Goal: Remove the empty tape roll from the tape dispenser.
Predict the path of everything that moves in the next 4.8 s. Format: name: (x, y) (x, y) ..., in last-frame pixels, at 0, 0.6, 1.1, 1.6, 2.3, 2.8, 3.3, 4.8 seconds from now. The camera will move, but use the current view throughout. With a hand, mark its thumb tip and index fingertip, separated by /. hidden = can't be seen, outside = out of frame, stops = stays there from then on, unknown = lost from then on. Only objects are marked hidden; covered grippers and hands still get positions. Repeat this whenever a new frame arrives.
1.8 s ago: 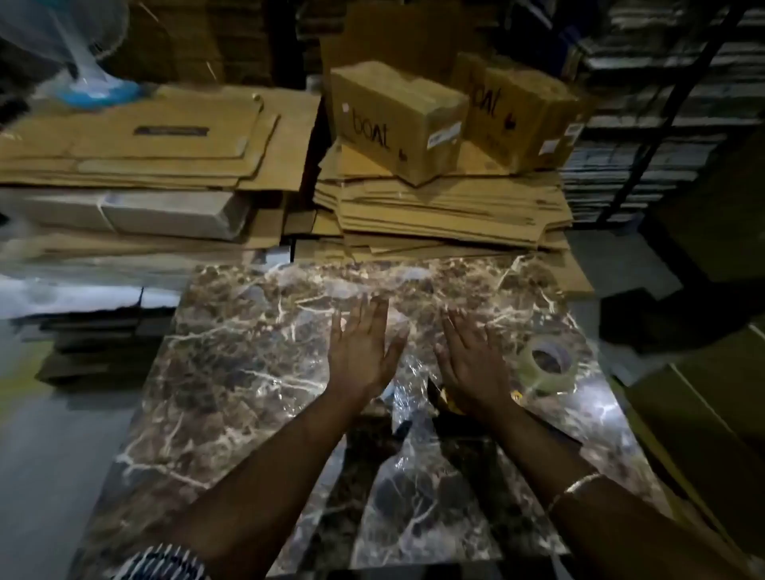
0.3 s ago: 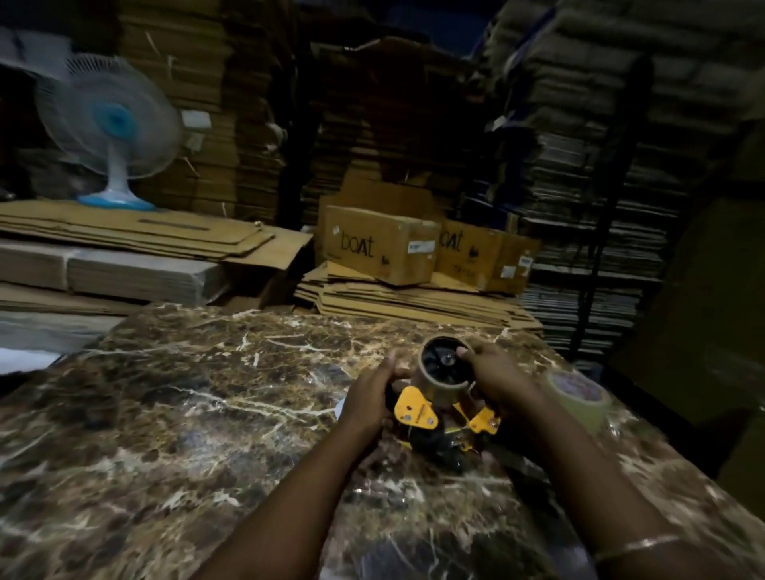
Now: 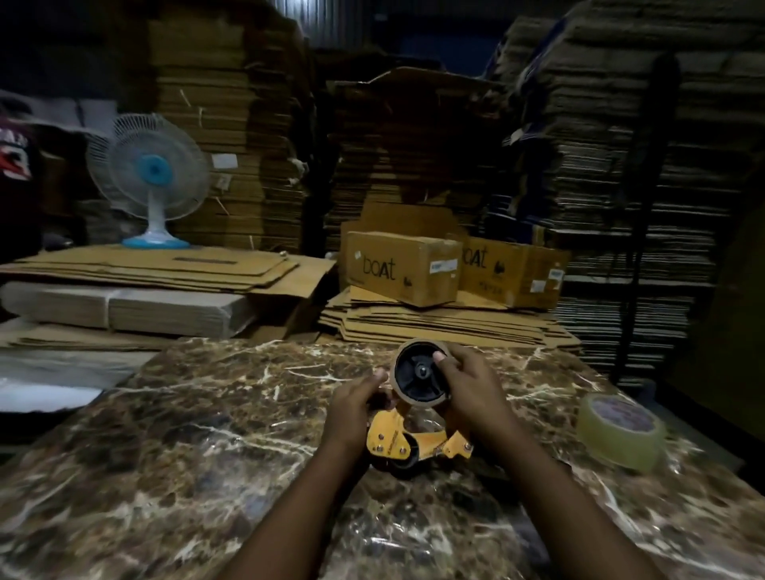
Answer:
yellow and black tape dispenser: (421, 438) (424, 449) (425, 449) (426, 452) (433, 471) (434, 485) (435, 483) (432, 500)
empty whitish tape roll: (422, 373) (418, 380) (419, 381) (423, 382) (424, 402) (422, 418) stops
left hand: (381, 373)/(399, 385) (395, 369)/(395, 372) (406, 375)/(395, 361) (408, 379)/(402, 363) (423, 388)/(378, 386) (412, 404)/(371, 397) (414, 406)/(383, 401) (404, 459)/(374, 411)
right hand: (436, 346)/(431, 346) (439, 378)/(442, 374) (433, 379)/(442, 364) (432, 375)/(441, 360) (431, 390)/(452, 416) (432, 404)/(449, 421) (430, 403)/(447, 416) (414, 444)/(430, 374)

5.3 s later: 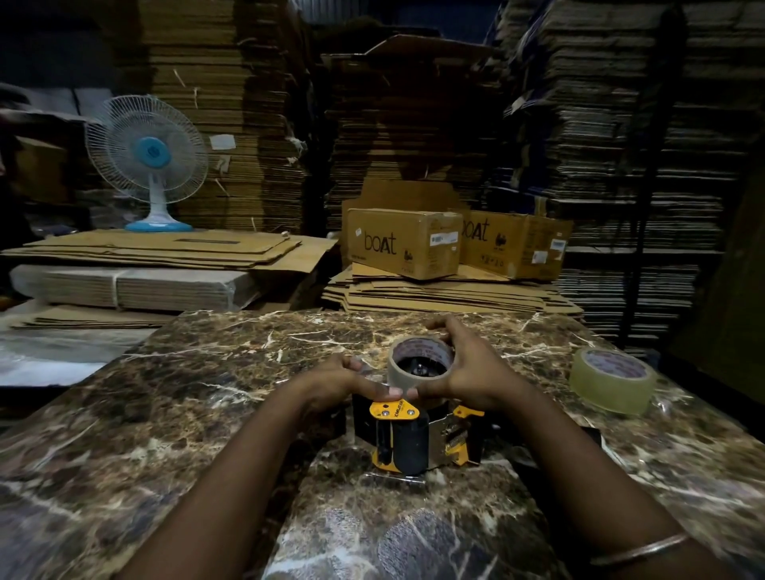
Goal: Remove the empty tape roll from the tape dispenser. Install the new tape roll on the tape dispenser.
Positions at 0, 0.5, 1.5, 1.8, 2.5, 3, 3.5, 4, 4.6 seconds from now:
yellow and black tape dispenser: (423, 434) (424, 434) (424, 427) (427, 424) (466, 418) (454, 427) (418, 427) (420, 426) (427, 425)
empty whitish tape roll: (422, 366) (420, 365) (445, 324) (450, 332) (494, 364) (500, 366) (493, 366) stops
left hand: (400, 409)/(374, 372) (394, 399)/(371, 371) (404, 395)/(362, 370) (406, 396)/(373, 368) (468, 421)/(463, 391) (426, 423)/(441, 404) (375, 412)/(410, 407) (415, 353)/(421, 344) (442, 361)/(438, 346)
right hand: (404, 397)/(422, 326) (417, 385)/(433, 323) (428, 338)/(453, 301) (432, 332)/(472, 286) (488, 368)/(502, 343) (489, 383)/(501, 351) (479, 376)/(496, 340) (512, 338)/(522, 339) (578, 368)/(590, 365)

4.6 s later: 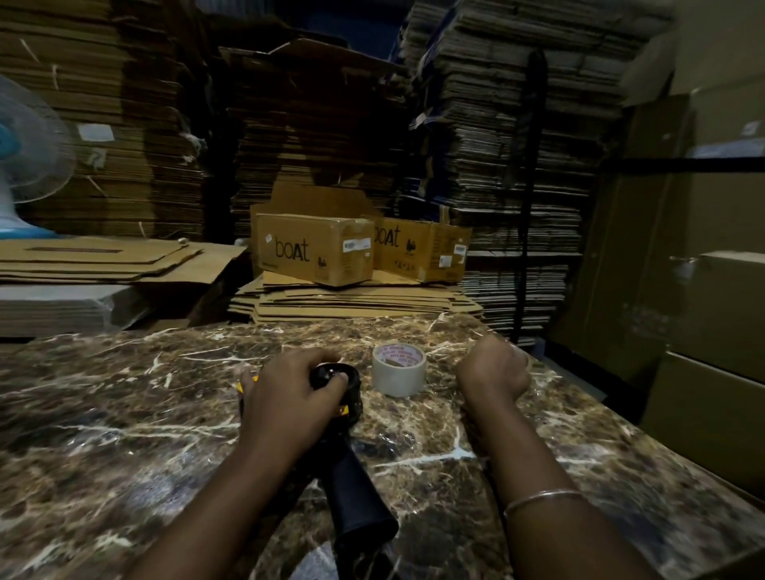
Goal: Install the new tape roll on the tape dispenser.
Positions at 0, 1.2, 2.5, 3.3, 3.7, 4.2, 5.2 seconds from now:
full yellowish tape roll: hidden (301, 311) (352, 359) (365, 366) (356, 361) (350, 355) (334, 370)
left hand: (345, 368)/(341, 353) (285, 333)/(281, 330) (291, 330)/(293, 317) (287, 374)/(274, 365) (288, 374)/(283, 329) (298, 358)/(304, 344) (277, 362)/(283, 347)
right hand: (473, 362)/(482, 357) (338, 343)/(325, 315) (359, 325)/(340, 336) (369, 331)/(355, 343) (361, 319)/(347, 331) (365, 320)/(353, 330) (351, 330)/(340, 343)

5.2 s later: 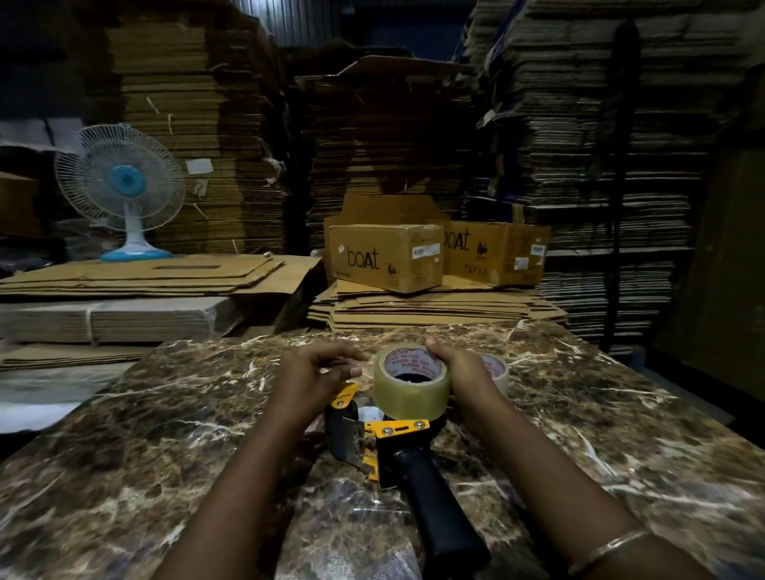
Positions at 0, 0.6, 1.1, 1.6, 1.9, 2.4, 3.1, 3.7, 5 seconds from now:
full yellowish tape roll: (411, 380) (412, 381) (411, 379) (409, 379) (406, 384) (412, 388) (409, 398) (408, 400) (424, 381)
left hand: (358, 372)/(364, 358) (375, 358)/(373, 351) (393, 367)/(346, 328) (385, 371)/(320, 332) (379, 376)/(321, 333) (397, 380)/(324, 336) (386, 388)/(324, 338) (313, 353)/(332, 358) (340, 402)/(342, 381)
right hand: (428, 341)/(417, 354) (424, 343)/(416, 351) (404, 413)/(416, 351) (404, 415)/(409, 353) (402, 415)/(402, 354) (407, 416)/(413, 358) (406, 434)/(424, 387) (405, 389)/(422, 353) (362, 424)/(341, 421)

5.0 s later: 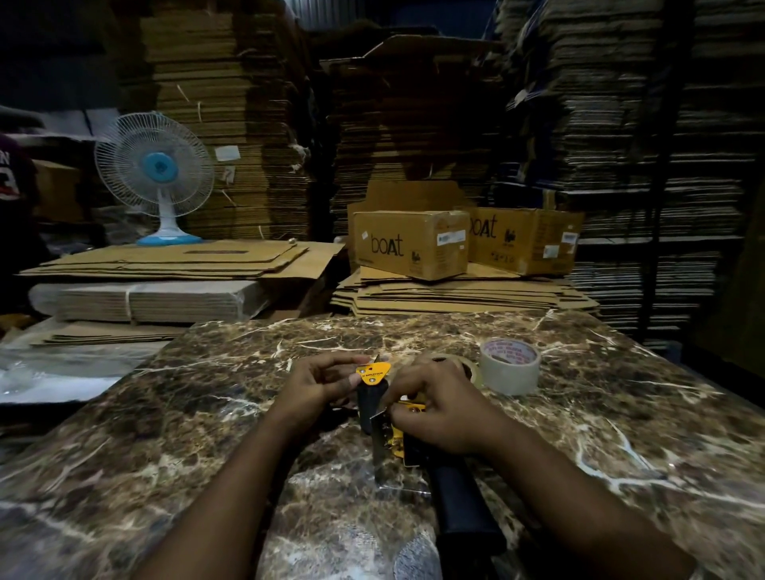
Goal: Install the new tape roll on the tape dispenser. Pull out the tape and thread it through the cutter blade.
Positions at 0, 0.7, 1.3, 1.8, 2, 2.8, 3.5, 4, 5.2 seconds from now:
full yellowish tape roll: (452, 366) (441, 383) (446, 384) (448, 384) (447, 385) (432, 373) (429, 375) (415, 375) (411, 382)
left hand: (367, 383)/(369, 363) (378, 400)/(389, 350) (394, 403)/(401, 353) (410, 403)/(406, 372) (408, 403)/(404, 387) (387, 402)/(388, 400) (341, 427)/(331, 428) (321, 417)/(317, 401) (333, 426)/(326, 409)
right hand: (390, 405)/(369, 402) (415, 389)/(450, 337) (451, 402)/(440, 352) (439, 398)/(438, 348) (458, 395)/(443, 350) (407, 411)/(433, 409) (406, 405)/(434, 406) (408, 404)/(420, 394) (373, 417)/(379, 390)

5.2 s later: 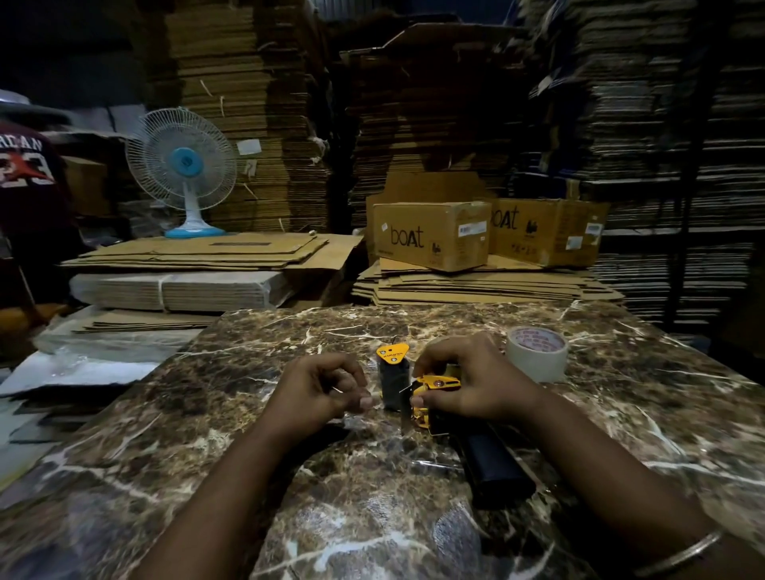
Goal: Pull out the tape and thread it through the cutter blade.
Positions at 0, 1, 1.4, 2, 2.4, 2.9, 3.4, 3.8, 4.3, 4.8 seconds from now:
yellow and black tape dispenser: (435, 407) (438, 412) (435, 416) (433, 415) (432, 415) (429, 410) (429, 411) (425, 411) (415, 405) (416, 389)
full yellowish tape roll: (445, 365) (443, 355) (435, 357) (433, 359) (423, 370) (420, 370) (415, 365) (418, 368) (418, 369) (441, 338)
left hand: (370, 406)/(364, 389) (355, 399)/(356, 396) (331, 401)/(334, 397) (332, 377)/(339, 381) (347, 367)/(350, 372) (357, 365)/(360, 369) (360, 365)/(350, 365) (344, 365)/(344, 368) (348, 372)/(348, 383) (324, 394)/(336, 400)
right hand: (410, 397)/(413, 373) (400, 402)/(408, 382) (408, 412)/(410, 389) (409, 410)/(412, 392) (405, 430)/(378, 339) (400, 429)/(371, 353) (389, 401)/(373, 349) (394, 395)/(376, 347) (390, 395)/(375, 354) (388, 401)/(374, 358)

